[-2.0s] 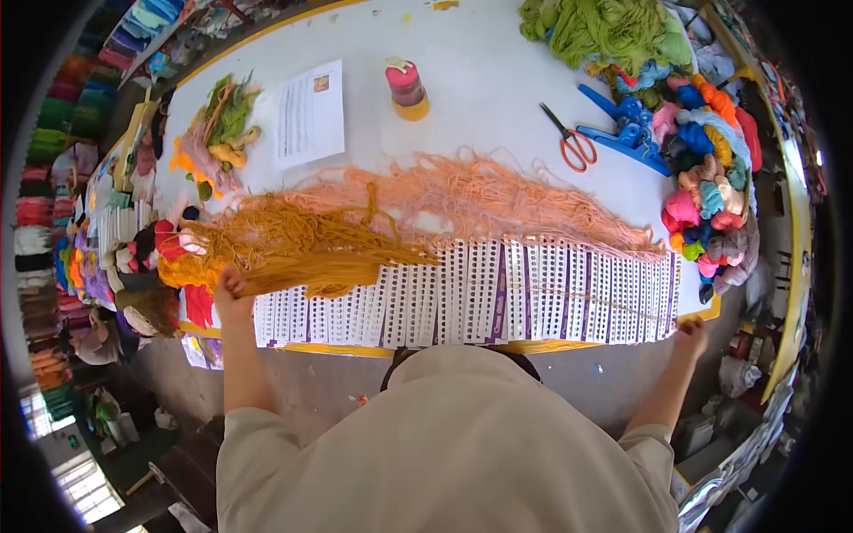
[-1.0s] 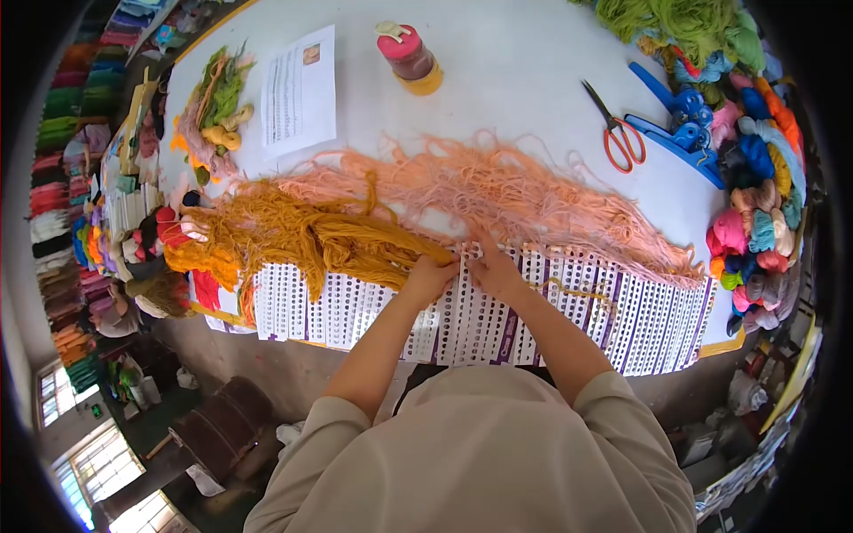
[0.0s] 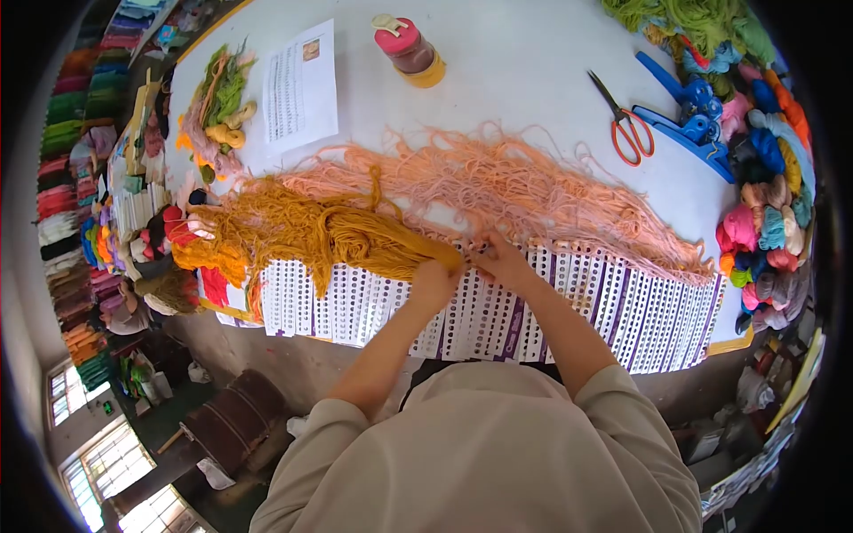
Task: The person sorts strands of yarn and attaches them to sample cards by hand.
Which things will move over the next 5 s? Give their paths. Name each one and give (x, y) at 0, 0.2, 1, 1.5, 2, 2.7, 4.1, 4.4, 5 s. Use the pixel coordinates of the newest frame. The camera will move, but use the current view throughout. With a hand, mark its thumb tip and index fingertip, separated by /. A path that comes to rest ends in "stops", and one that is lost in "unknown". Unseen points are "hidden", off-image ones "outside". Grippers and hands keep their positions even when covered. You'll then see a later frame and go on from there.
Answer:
mustard yellow yarn bundle: (344, 236) (322, 232) (269, 306) (242, 337) (228, 350) (225, 348) (242, 341) (281, 279) (290, 259)
mustard yarn strand: (469, 261) (430, 263) hidden hidden hidden hidden hidden hidden hidden
mustard yarn strand: hidden hidden hidden hidden hidden hidden (350, 399) (506, 301) (625, 308)
left hand: (457, 270)/(458, 271) (330, 250)/(330, 257) (342, 341)/(392, 317) (340, 390)/(364, 377) (315, 397)/(333, 392) (307, 394)/(323, 391) (324, 374)/(342, 375) (232, 269)/(238, 274) (272, 272)/(279, 270)
right hand: (474, 257)/(477, 244) (476, 246)/(480, 247) (400, 351)/(399, 339) (354, 399)/(355, 390) (342, 410)/(342, 405) (334, 409)/(336, 402) (366, 412)/(366, 409) (636, 343)/(626, 338) (683, 296)/(684, 283)

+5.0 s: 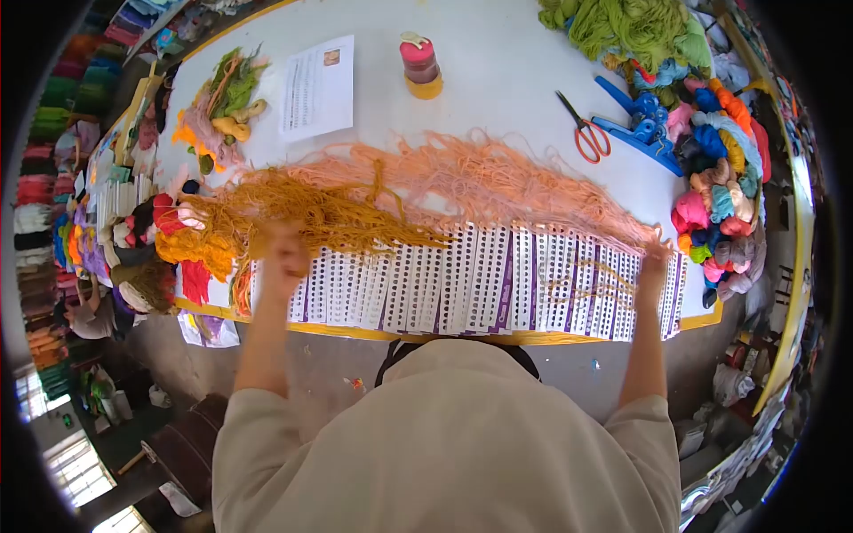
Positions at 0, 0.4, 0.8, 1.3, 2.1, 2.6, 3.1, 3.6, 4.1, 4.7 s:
mustard yellow yarn bundle: (307, 220) (336, 212) (346, 211) (354, 205) (333, 198) (310, 238) (273, 281) (277, 287) (328, 233) (338, 216)
mustard yarn strand: (600, 274) (548, 256) (553, 253) (547, 251) (424, 235) hidden hidden hidden hidden hidden
mustard yarn strand: hidden hidden hidden hidden hidden hidden hidden hidden (504, 264) (604, 261)
left hand: (287, 232)/(295, 230) (459, 246)/(457, 255) (461, 244)/(458, 254) (463, 242)/(468, 243) (305, 202)/(321, 211) (409, 267)/(439, 249) (383, 314)/(404, 307) (391, 325)/(406, 323) (307, 233)/(312, 233) (435, 230)/(440, 231)
right hand: (648, 256)/(648, 246) (469, 243)/(471, 242) (470, 241)/(471, 240) (466, 244)/(464, 239) (470, 253)/(473, 240) (436, 285)/(437, 277) (418, 330)/(416, 326) (420, 342)/(418, 340) (610, 265)/(608, 273) (545, 238)/(544, 234)

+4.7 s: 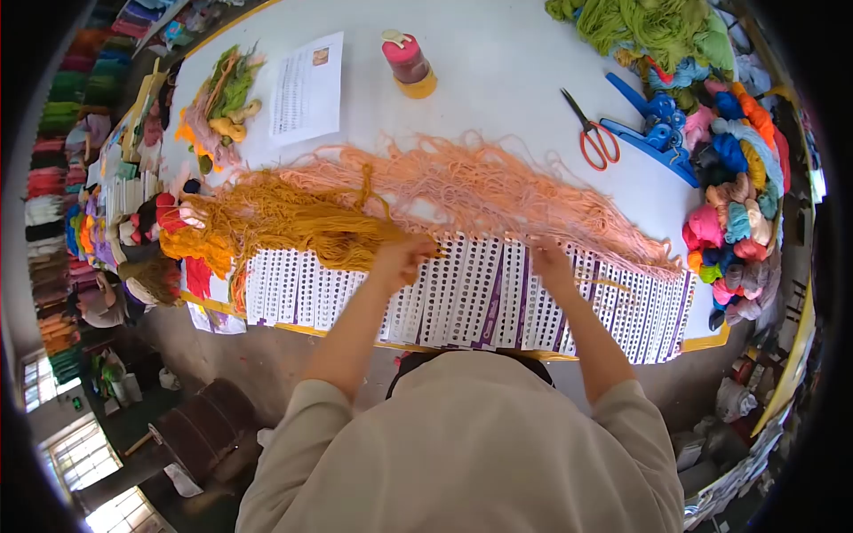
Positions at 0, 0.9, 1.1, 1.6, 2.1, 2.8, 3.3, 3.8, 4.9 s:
mustard yellow yarn bundle: (320, 227) (338, 217) (346, 217) (329, 214) (296, 236) (244, 301) (244, 302) (258, 288) (329, 225)
mustard yarn strand: (600, 282) (557, 265) (557, 264) (423, 246) hidden hidden hidden hidden hidden
left hand: (419, 242)/(424, 242) (444, 240)/(447, 243) (463, 255)/(468, 251) (317, 217)/(322, 224) (362, 252)/(401, 251) (347, 336)/(375, 329) (333, 334)/(373, 325) (368, 322)/(390, 314) (450, 252)/(451, 258)
right hand: (538, 253)/(537, 248) (469, 251)/(466, 235) (468, 249)/(464, 233) (467, 241)/(468, 241) (450, 260)/(458, 239) (381, 351)/(378, 350) (381, 351)/(381, 340) (393, 348)/(391, 344) (473, 254)/(475, 252)

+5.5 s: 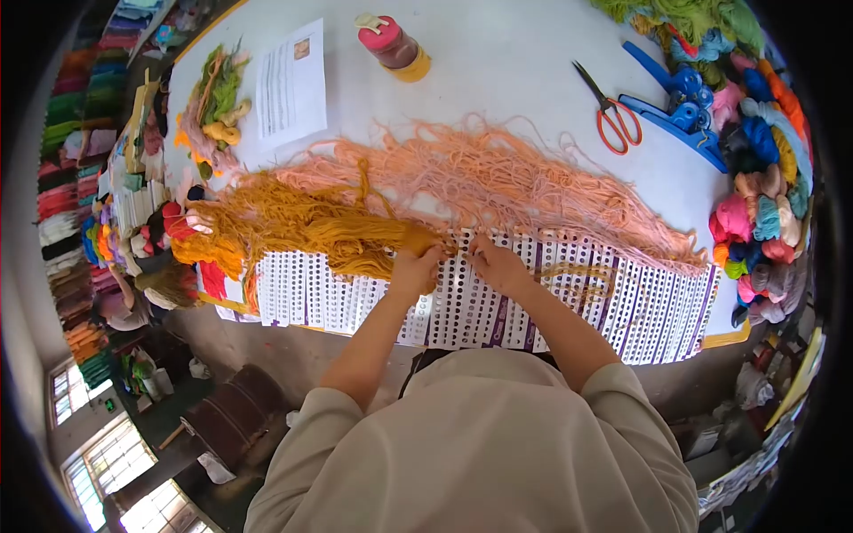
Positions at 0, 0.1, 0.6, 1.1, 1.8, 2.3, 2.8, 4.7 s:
mustard yellow yarn bundle: (331, 229) (333, 229) (336, 233) (303, 238) (253, 323) (244, 339) (251, 334) (299, 239)
mustard yarn strand: (576, 270) (572, 272) (567, 273) (417, 247) hidden hidden hidden hidden
left hand: (443, 249)/(445, 250) (443, 252)/(446, 253) (459, 269)/(465, 262) (265, 236)/(280, 237) (353, 361)/(406, 340) (356, 377)/(380, 373) (368, 377)/(388, 366) (278, 241)/(286, 241)
right hand: (473, 258)/(477, 252) (472, 258)/(476, 251) (467, 269)/(471, 255) (465, 269)/(472, 251) (389, 371)/(387, 360) (387, 391)/(386, 385) (402, 382)/(402, 377) (692, 285)/(692, 273)

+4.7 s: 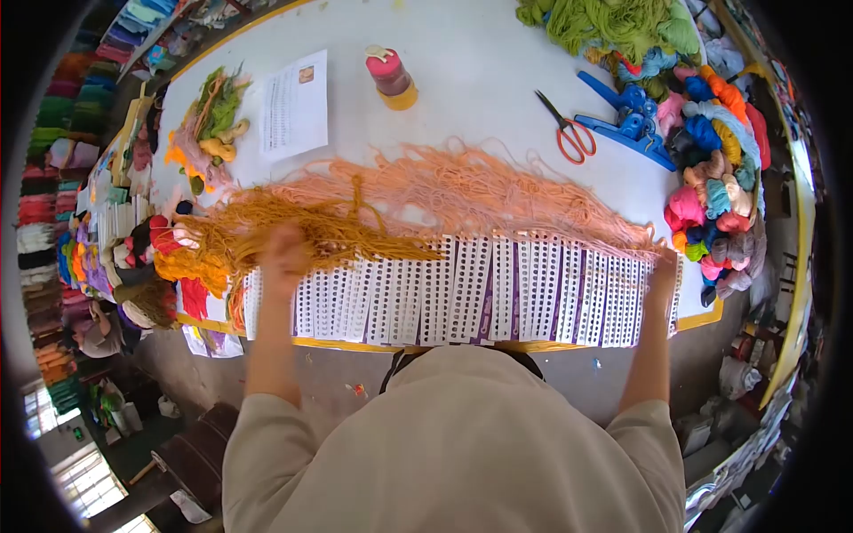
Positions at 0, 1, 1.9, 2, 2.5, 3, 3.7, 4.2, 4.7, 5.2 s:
mustard yellow yarn bundle: (304, 233) (342, 225) (313, 219) (310, 217) (289, 262) (272, 282) stops
mustard yarn strand: (616, 282) (566, 255) (411, 238) (417, 243) hidden hidden hidden hidden hidden hidden
left hand: (284, 234)/(292, 234) (449, 240)/(452, 242) (290, 214)/(304, 219) (324, 223)/(341, 230) (390, 280)/(420, 266) (386, 299)/(407, 293) (392, 304)/(413, 293) (389, 300)/(408, 294) (391, 298)/(406, 296) (400, 302)/(412, 296)
right hand: (655, 261)/(653, 251) (473, 246)/(471, 233) (468, 241)/(473, 240) (468, 246)/(475, 239) (409, 297)/(408, 289) (411, 315)/(406, 310) (422, 308)/(414, 304) (413, 310)/(410, 305) (418, 308)/(415, 307) (419, 307)/(416, 309)

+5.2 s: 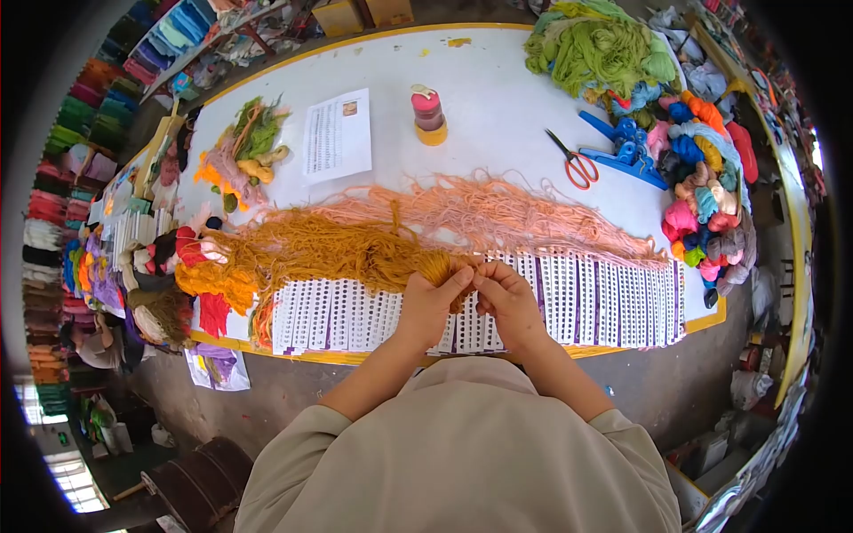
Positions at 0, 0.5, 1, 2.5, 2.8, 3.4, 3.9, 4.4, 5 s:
mustard yellow yarn bundle: (352, 253) (351, 252) (335, 247) (329, 249) (331, 256) stops
mustard yarn strand: hidden hidden hidden (594, 311) (575, 312) (590, 319) stops
left hand: (467, 270)/(474, 269) (460, 266)/(477, 263) (453, 268)/(466, 261) (338, 275)/(345, 278) (367, 299)/(376, 299) (378, 309)/(383, 307) stops
right hand: (481, 277)/(477, 280) (473, 278)/(471, 275) (476, 275)/(470, 271) (665, 287)/(660, 292) (584, 305)/(583, 308) (544, 330)/(547, 332) stops

